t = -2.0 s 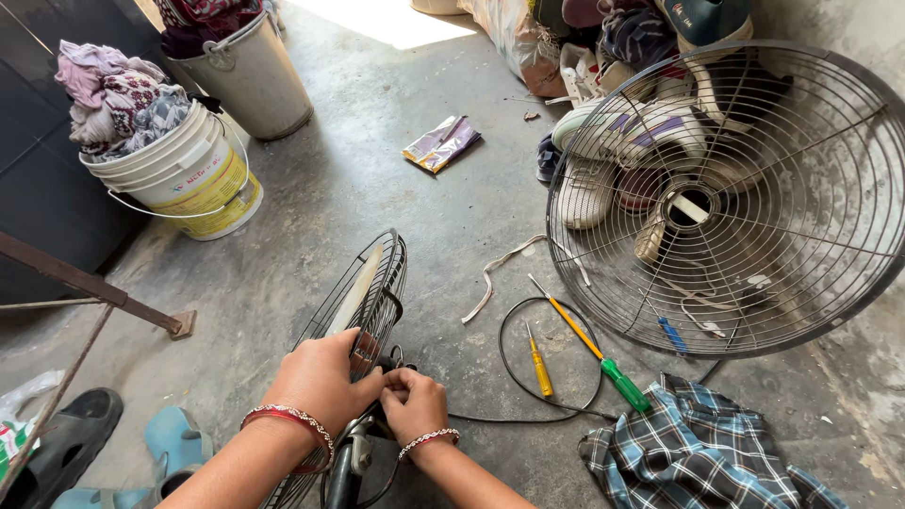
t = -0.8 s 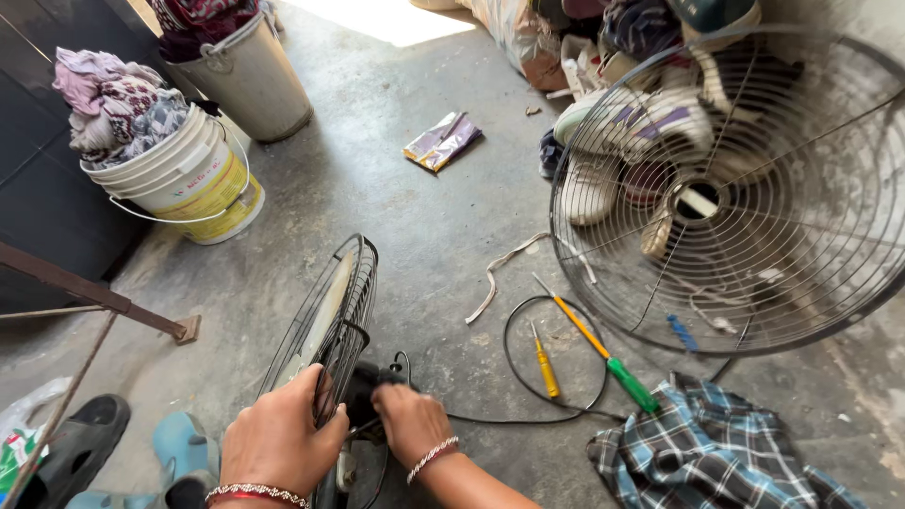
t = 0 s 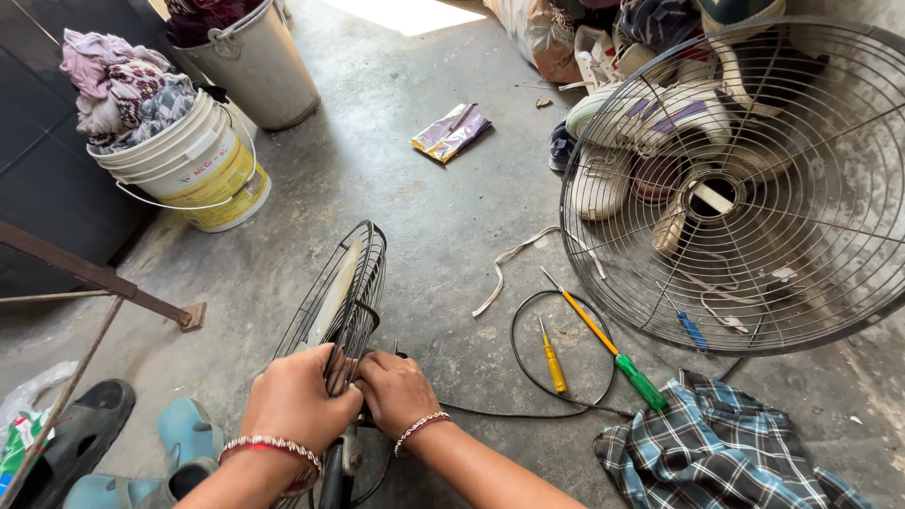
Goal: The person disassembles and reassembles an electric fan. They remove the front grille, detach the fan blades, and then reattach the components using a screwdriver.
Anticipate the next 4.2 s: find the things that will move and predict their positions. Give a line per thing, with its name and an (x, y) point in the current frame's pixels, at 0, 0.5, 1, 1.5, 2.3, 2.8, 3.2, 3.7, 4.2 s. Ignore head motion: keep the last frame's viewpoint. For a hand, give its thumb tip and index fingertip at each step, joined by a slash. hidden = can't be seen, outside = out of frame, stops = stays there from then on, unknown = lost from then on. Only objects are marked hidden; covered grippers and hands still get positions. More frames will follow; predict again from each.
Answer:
black electric fan with rear grille and blades: (339, 342) (338, 349) (326, 356) (329, 358) (333, 344) (340, 345) (341, 338) stops
left hand: (351, 388)/(333, 383) (344, 398)/(325, 385) (331, 397)/(320, 380) (352, 406)/(336, 390) (353, 406)/(338, 375) (351, 406)/(336, 373) (348, 393)/(331, 371) (351, 380)/(335, 346) (355, 359)/(337, 283)
right hand: (358, 384)/(362, 372) (362, 416)/(360, 401) (364, 396)/(364, 392) (361, 395)/(360, 385) (349, 392)/(349, 361) (355, 403)/(361, 374) (360, 390)/(360, 385) (364, 393)/(353, 377) (364, 385)/(355, 376)

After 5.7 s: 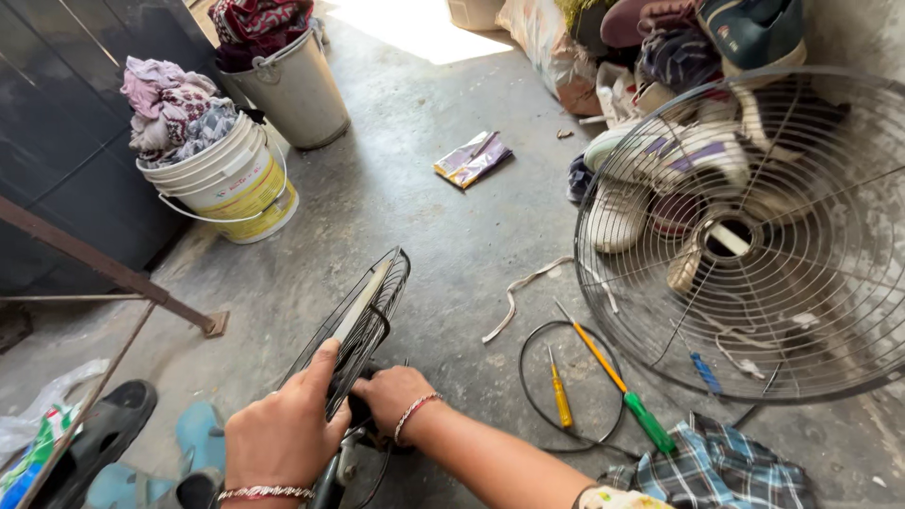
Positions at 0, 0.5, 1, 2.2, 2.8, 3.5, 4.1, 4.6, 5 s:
black electric fan with rear grille and blades: (346, 365) (350, 359) (349, 352) stops
left hand: (349, 406)/(335, 336) (345, 396)/(333, 378) (349, 384)/(344, 367) (351, 370)/(325, 366) stops
right hand: (376, 424)/(365, 397) (378, 414)/(359, 387) (377, 399)/(367, 384) (371, 383)/(377, 373) (363, 378)/(366, 374) (365, 386)/(368, 385) (366, 383)/(374, 386) (367, 384)/(370, 381) (370, 381)/(368, 381)

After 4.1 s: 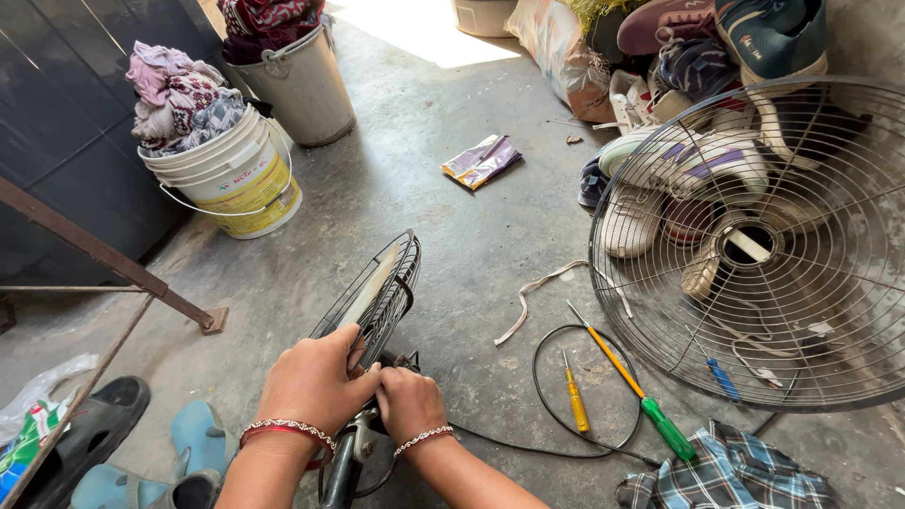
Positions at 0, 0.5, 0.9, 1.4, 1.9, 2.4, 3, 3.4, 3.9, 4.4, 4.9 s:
right hand: (378, 385)/(386, 387) (378, 385)/(382, 383) (380, 383)/(378, 383) (379, 389)/(377, 378) (380, 382)/(378, 383) (373, 382)/(379, 382) (376, 375)/(381, 369) (378, 377)/(380, 372) stops

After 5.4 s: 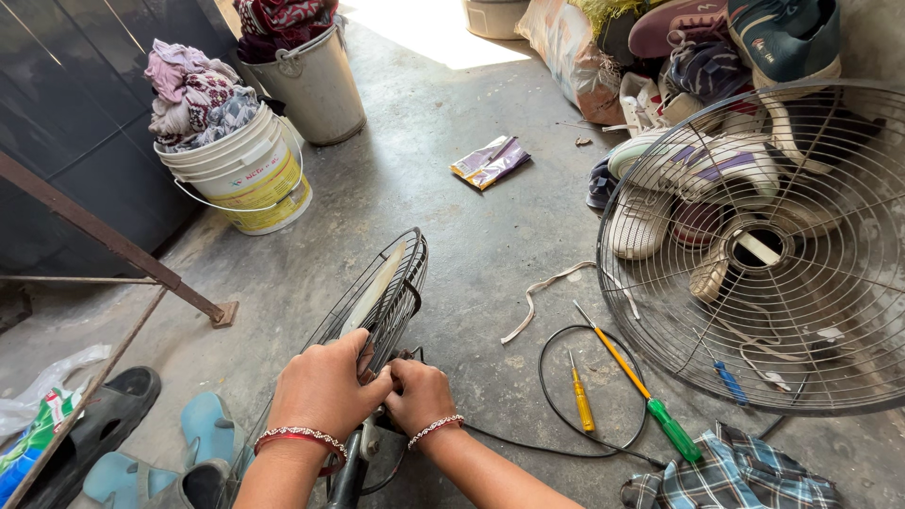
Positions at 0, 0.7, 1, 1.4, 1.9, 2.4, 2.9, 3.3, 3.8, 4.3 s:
black electric fan with rear grille and blades: (372, 342) (372, 353) (372, 358) (366, 362) stops
small yellow screwdriver: (581, 396) (581, 396) (582, 391) (582, 387) (425, 421) (408, 425) (409, 423) stops
right hand: (383, 382)/(388, 375) (506, 388)/(516, 375) (574, 394)/(585, 373) (574, 387)/(579, 372) (417, 409)/(421, 396) (401, 428)/(405, 406) (403, 424)/(407, 403) (401, 425)/(406, 404) (401, 423)/(406, 402) (398, 422)/(400, 411)

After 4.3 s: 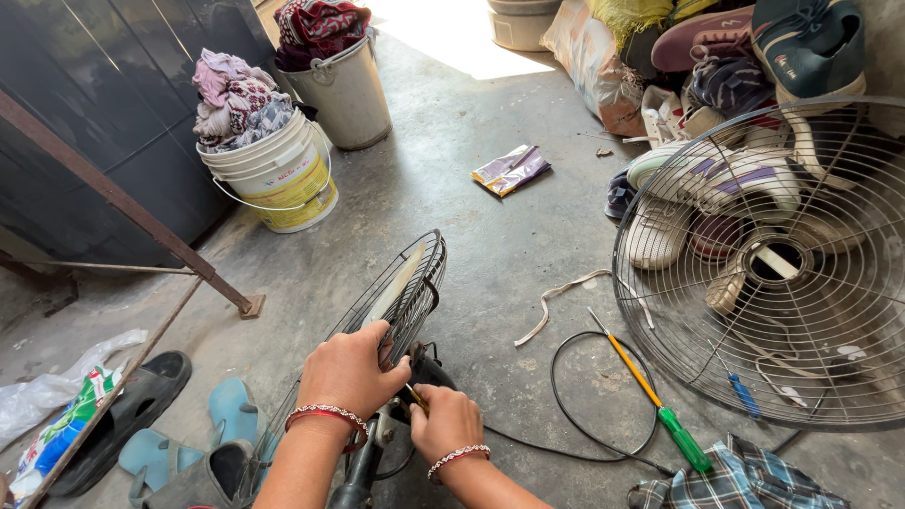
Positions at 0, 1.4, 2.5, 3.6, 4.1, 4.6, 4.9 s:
black electric fan with rear grille and blades: (386, 348) (388, 347) (386, 349) (404, 343) (376, 353) (365, 371) (366, 374)
small yellow screwdriver: (420, 402) (500, 372) (557, 393) stops
left hand: (406, 363)/(381, 353) (406, 362)/(381, 353) (417, 360)/(393, 287) (448, 323)/(446, 273) (436, 367)/(430, 290) (437, 396)/(426, 310) (434, 396)/(417, 306)
right hand: (414, 407)/(415, 397) (498, 379)/(503, 365) (594, 345)/(586, 326) (498, 401)/(494, 399) (492, 411)/(494, 413) (483, 401)/(483, 405) (479, 406)/(481, 410)

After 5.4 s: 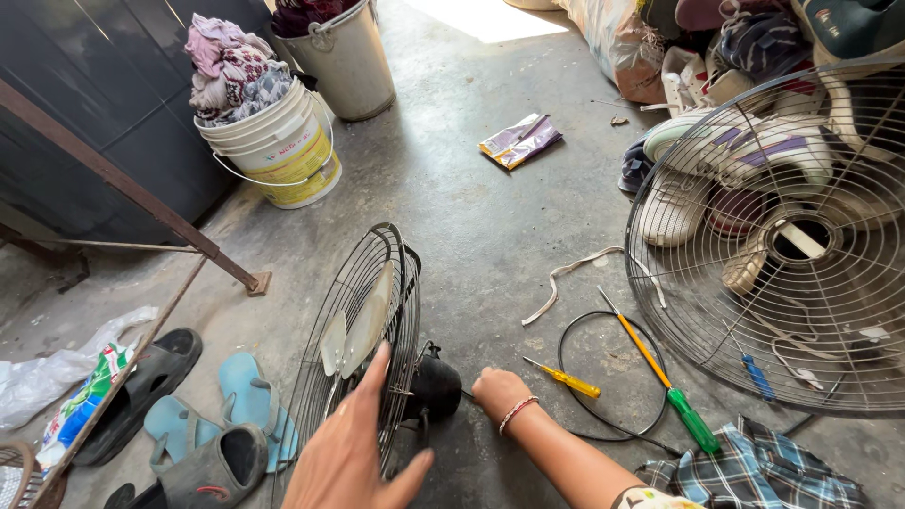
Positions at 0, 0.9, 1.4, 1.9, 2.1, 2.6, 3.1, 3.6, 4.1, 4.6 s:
black electric fan with rear grille and blades: (361, 370) (383, 396) (416, 402) (435, 415) (443, 426) (437, 502) outside outside stops
small metal screw: hidden hidden hidden hidden hidden hidden (502, 435) (491, 467) (474, 455) (475, 440)
left hand: (417, 457)/(372, 344) (369, 468)/(392, 401) (421, 452)/(438, 392) (433, 463)/(446, 387) (440, 457)/(489, 351) (452, 464)/(459, 461) outside/(464, 467) (484, 506)/(491, 477) (469, 463)/(461, 448) (463, 440)/(469, 426)
right hand: (488, 391)/(488, 393) (434, 381)/(438, 379) (447, 397)/(452, 389) (463, 410)/(462, 411) (476, 402)/(472, 405) (502, 407)/(497, 408) (507, 432)/(503, 431) (493, 450)/(485, 450) (498, 453)/(481, 430) (488, 465)/(485, 433)

